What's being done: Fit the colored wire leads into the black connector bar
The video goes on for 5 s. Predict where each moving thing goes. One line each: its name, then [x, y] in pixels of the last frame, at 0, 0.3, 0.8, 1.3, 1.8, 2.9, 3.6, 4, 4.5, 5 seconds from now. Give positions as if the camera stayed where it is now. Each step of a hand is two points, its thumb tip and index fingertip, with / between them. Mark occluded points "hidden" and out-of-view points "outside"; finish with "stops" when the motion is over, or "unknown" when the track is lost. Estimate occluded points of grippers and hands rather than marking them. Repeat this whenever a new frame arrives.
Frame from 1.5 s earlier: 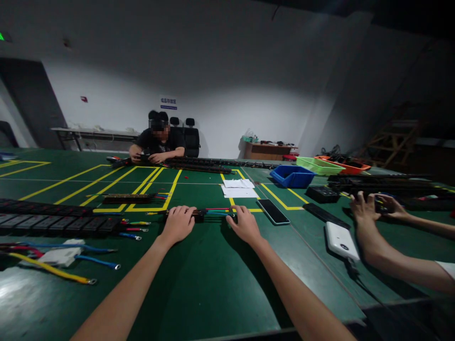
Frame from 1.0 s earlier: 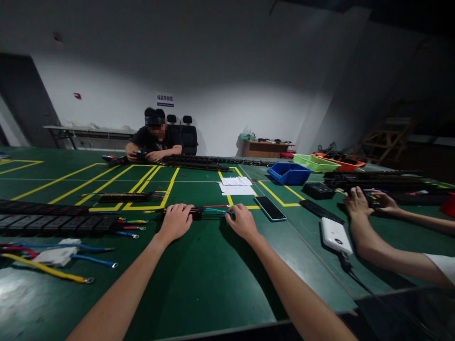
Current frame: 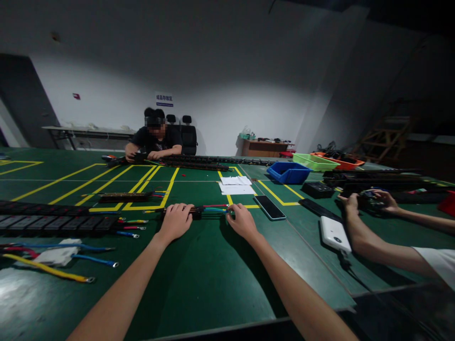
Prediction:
right hand: [229, 214]/[228, 211] [228, 216]/[227, 213] [228, 216]/[227, 213] [229, 214]/[228, 212] [230, 214]/[229, 210] [229, 216]/[228, 214] [230, 203]/[228, 206] [229, 205]/[228, 205] [231, 207]/[228, 208] [226, 211]/[228, 217]

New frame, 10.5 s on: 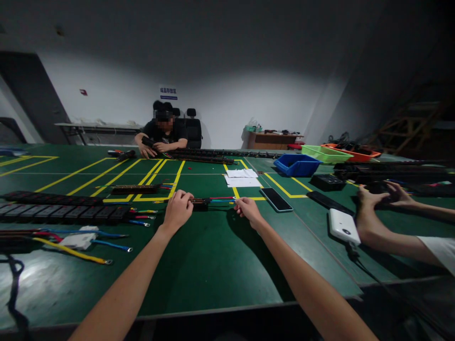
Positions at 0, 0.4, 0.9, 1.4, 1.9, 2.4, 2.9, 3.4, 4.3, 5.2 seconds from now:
right hand: [234, 202]/[236, 204] [234, 202]/[236, 204] [239, 201]/[238, 199] [241, 202]/[239, 199] [238, 203]/[236, 204] [238, 207]/[234, 204] [239, 204]/[237, 199] stops

